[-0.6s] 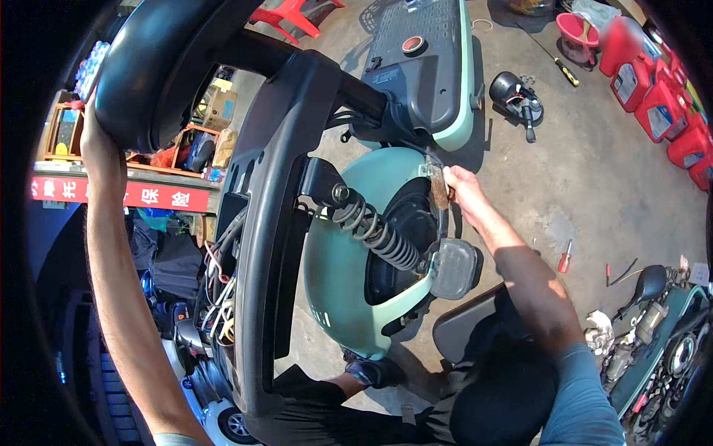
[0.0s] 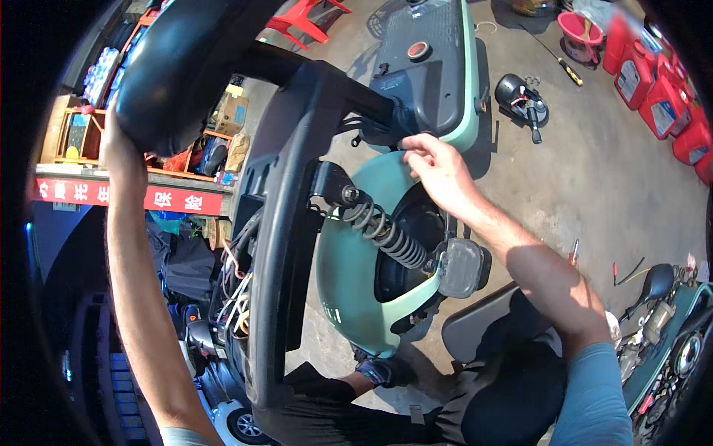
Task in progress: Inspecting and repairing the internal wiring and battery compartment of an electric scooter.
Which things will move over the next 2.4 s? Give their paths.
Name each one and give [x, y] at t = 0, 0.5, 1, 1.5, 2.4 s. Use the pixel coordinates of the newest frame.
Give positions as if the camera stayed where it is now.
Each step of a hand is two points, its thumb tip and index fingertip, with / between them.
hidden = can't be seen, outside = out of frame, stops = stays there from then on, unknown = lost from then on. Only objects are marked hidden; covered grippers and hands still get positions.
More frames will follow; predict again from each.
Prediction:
bundle of multicolored scooter wires: [236, 284] [236, 284] [236, 284] [261, 289] [254, 288]
left hand: [111, 105]/[125, 86] [152, 80]/[175, 52] [170, 198]/[159, 167] [254, 242]/[255, 221] [250, 254]/[248, 245]
right hand: [413, 156]/[405, 147] [386, 155]/[370, 131] [383, 121]/[356, 104] [285, 177]/[274, 173] [288, 178]/[278, 181]

